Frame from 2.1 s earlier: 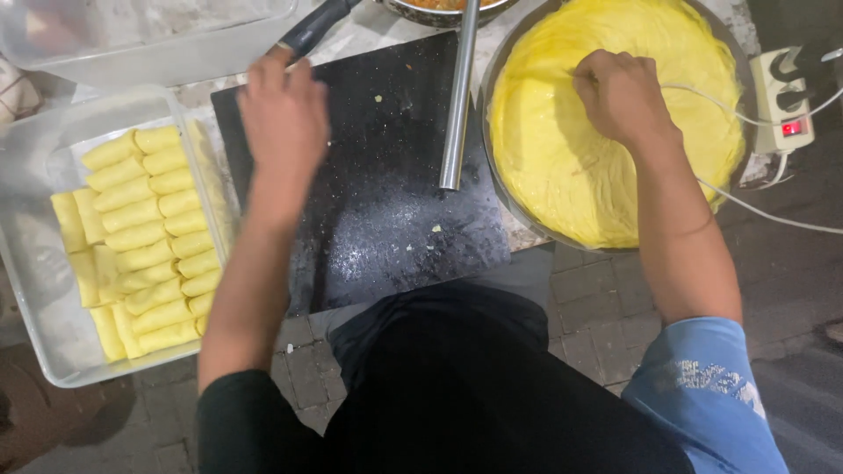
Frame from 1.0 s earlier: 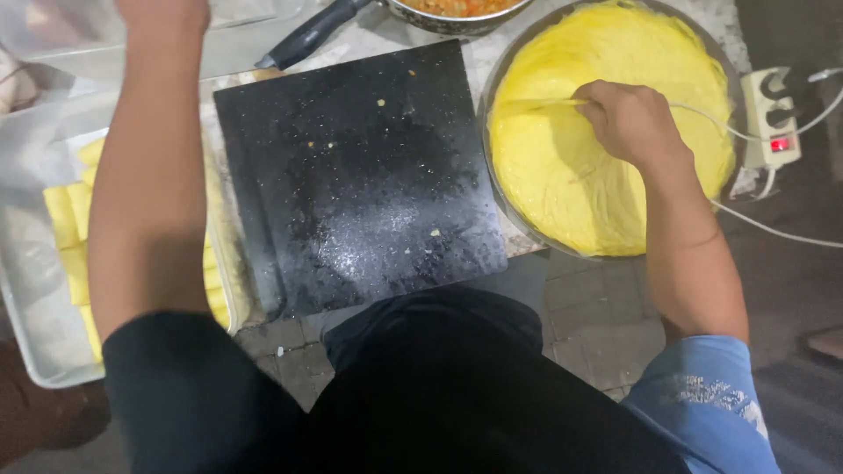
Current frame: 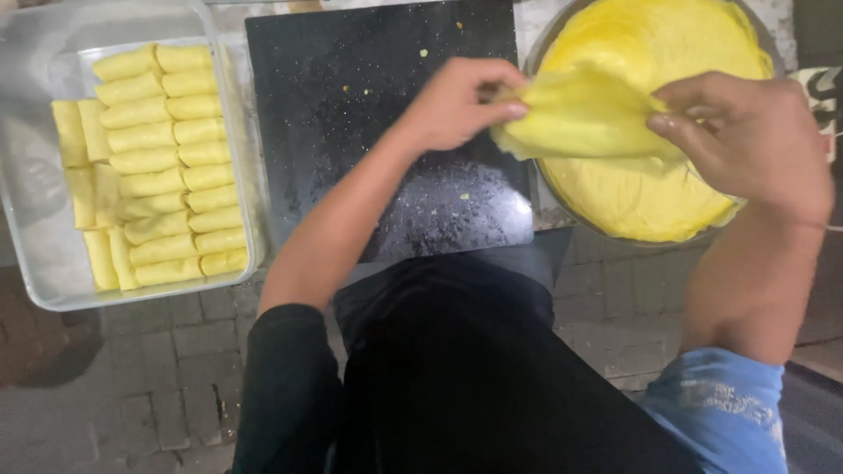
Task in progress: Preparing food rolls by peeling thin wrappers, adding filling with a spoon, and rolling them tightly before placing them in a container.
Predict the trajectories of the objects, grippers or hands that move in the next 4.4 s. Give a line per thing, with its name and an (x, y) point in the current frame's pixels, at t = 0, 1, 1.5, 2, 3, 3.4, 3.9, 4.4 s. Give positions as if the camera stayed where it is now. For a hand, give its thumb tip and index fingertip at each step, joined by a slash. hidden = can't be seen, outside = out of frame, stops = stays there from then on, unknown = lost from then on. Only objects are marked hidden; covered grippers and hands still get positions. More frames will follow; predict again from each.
thin yellow wrapper: (586, 116) (406, 148) stops
metal spoon: hidden hidden hidden outside outside outside (463, 179) (471, 173)
left hand: (525, 109)/(529, 103) (382, 191)/(379, 156) (375, 213)/(366, 187) (371, 205)/(366, 185) (373, 210)/(368, 190) (369, 213)/(360, 186) (398, 199)/(401, 183) (416, 188)/(419, 178)
right hand: (650, 119)/(655, 100) (477, 77)/(479, 70) unknown

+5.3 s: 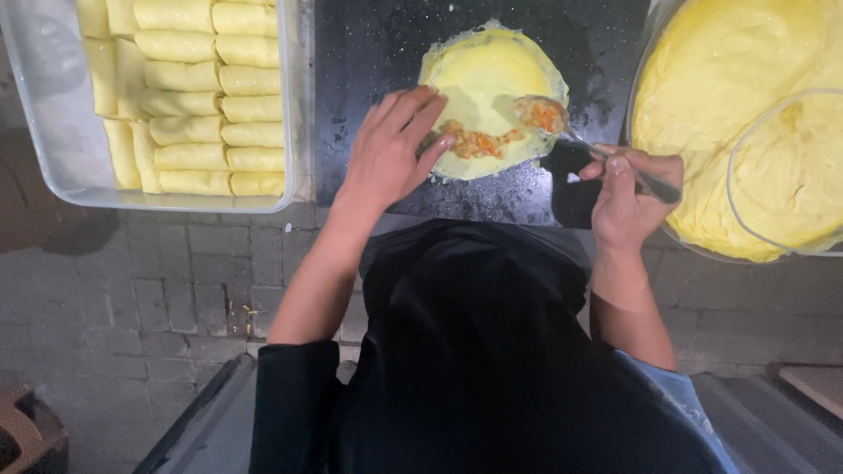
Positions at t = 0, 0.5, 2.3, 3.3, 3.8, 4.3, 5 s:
metal spoon: (593, 149) (564, 164) hidden hidden hidden hidden hidden
left hand: (450, 137)/(444, 100) (466, 152)/(472, 142) (461, 155)/(460, 152) (445, 156)/(441, 159) (442, 165)/(447, 159) (434, 177)/(441, 159) (467, 172)/(458, 165)
right hand: (617, 158)/(629, 160) (581, 171)/(587, 176) unknown

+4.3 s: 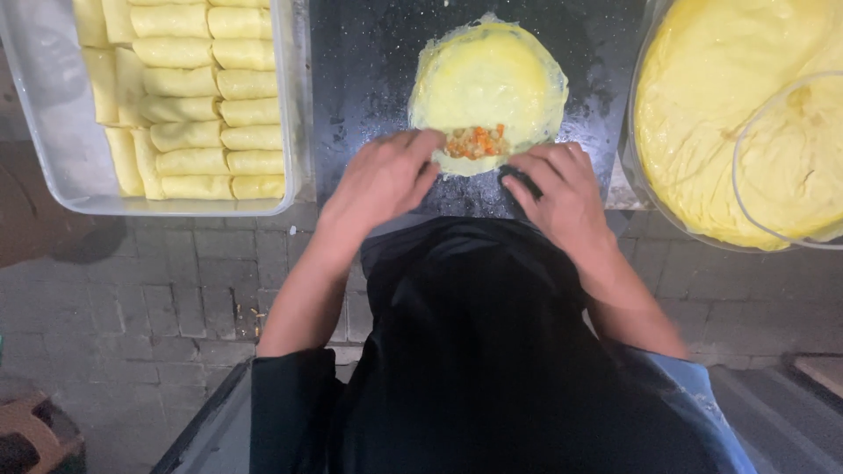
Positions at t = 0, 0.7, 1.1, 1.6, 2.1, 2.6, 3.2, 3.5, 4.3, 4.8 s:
thin yellow wrapper: (489, 96) (486, 94) (485, 89) (487, 87) (487, 79) (487, 77) (489, 80) (488, 77) (484, 76) (484, 68)
left hand: (434, 171)/(440, 152) (468, 165)/(458, 158) (461, 153)/(454, 157) (458, 153)/(454, 155) (469, 104)/(460, 96) (464, 134)/(462, 115) (432, 134)/(432, 116) (426, 132)/(424, 117) (471, 143)/(474, 131) (466, 119)/(492, 96)
right hand: (502, 177)/(508, 160) (480, 164)/(486, 157) (475, 172)/(489, 157) (484, 150)/(490, 146) (493, 109)/(501, 104) (476, 138)/(474, 110) (513, 149)/(526, 122) (534, 131)/(536, 125) (486, 133)/(488, 109) (487, 126)/(479, 79)

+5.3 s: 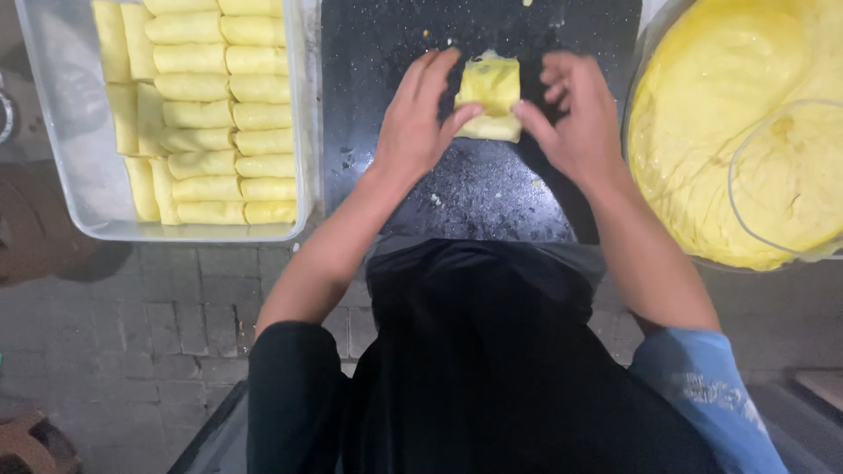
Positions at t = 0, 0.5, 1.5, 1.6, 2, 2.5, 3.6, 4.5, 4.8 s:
thin yellow wrapper: (489, 100) (491, 106) (490, 83) (489, 81) (502, 72) (500, 57) (191, 175) hidden hidden
left hand: (481, 116)/(461, 67) (481, 158)/(487, 130) (481, 76)/(477, 59) (491, 89)/(487, 60) (488, 86)/(487, 58) (483, 69)/(491, 38) (226, 185)/(192, 162) (284, 221)/(293, 199) (284, 222)/(289, 204)
right hand: (514, 112)/(540, 70) (496, 154)/(503, 129) (509, 76)/(511, 72) (511, 67)/(512, 64) (503, 91)/(507, 64) (517, 48)/(517, 24) (519, 168)/(520, 142) (524, 168)/(522, 157) (670, 126)/(670, 121)

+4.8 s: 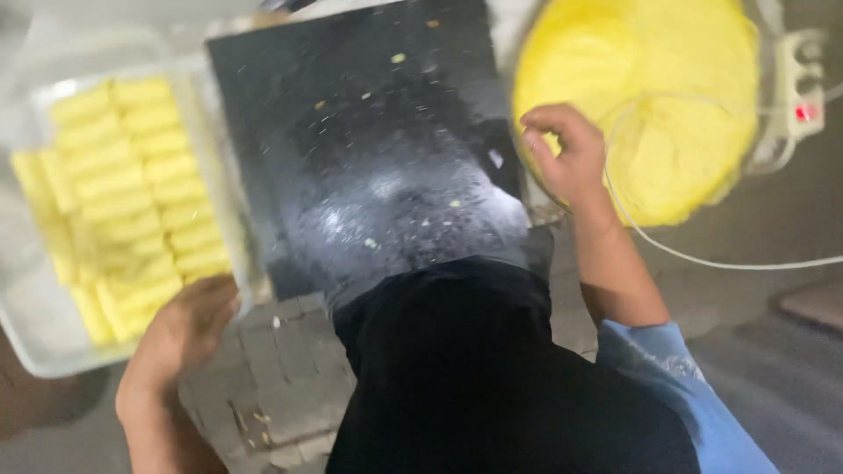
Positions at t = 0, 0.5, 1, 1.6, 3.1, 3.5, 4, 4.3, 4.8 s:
thin yellow wrapper with ragged edge: hidden hidden hidden (610, 33) (596, 81) (601, 129) (565, 188) (447, 217) (384, 199)
left hand: (233, 306)/(235, 288) (220, 284)/(221, 269) (476, 159)/(471, 143) (562, 18)/(553, 25) (547, 78)/(544, 76) (548, 107)/(550, 112) (502, 155)/(505, 154) (381, 219)/(385, 215) (308, 200)/(317, 199)
right hand: (528, 130)/(528, 126) (652, 52)/(654, 33) (631, 22)/(628, 31) (644, 27)/(640, 20) (642, 80)/(624, 69) (646, 125)/(641, 108) (623, 152)/(622, 138) (515, 165)/(497, 158) (381, 140)/(381, 130)

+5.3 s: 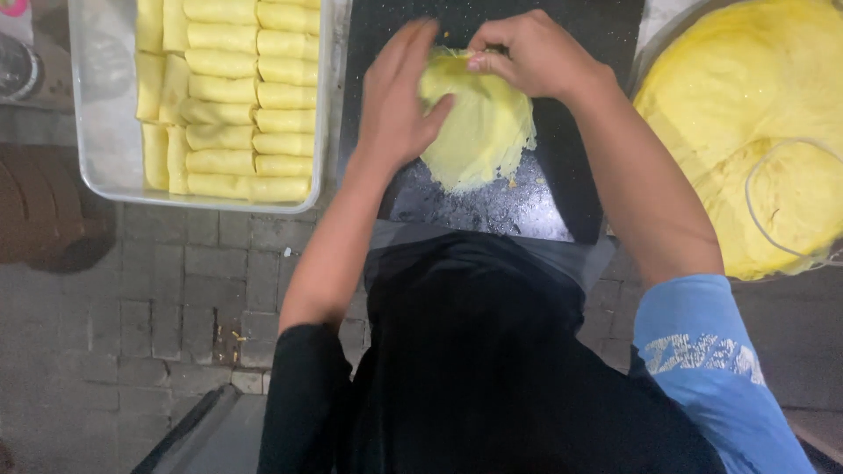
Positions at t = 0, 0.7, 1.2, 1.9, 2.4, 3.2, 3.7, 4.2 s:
thin yellow wrapper with ragged edge: (477, 121) (503, 147) (494, 154) (492, 108) stops
metal spoon: hidden hidden hidden hidden hidden outside outside (627, 62)
left hand: (447, 95)/(433, 32) (502, 130)/(486, 140) (490, 103)/(515, 75) (462, 108)/(465, 64) (436, 175)/(427, 143) (434, 163)/(428, 142) (433, 167)/(428, 145) (424, 168)/(417, 146)
right hand: (470, 66)/(478, 63) (547, 145)/(548, 133) (548, 141)/(547, 122) (549, 124)/(551, 104) unknown

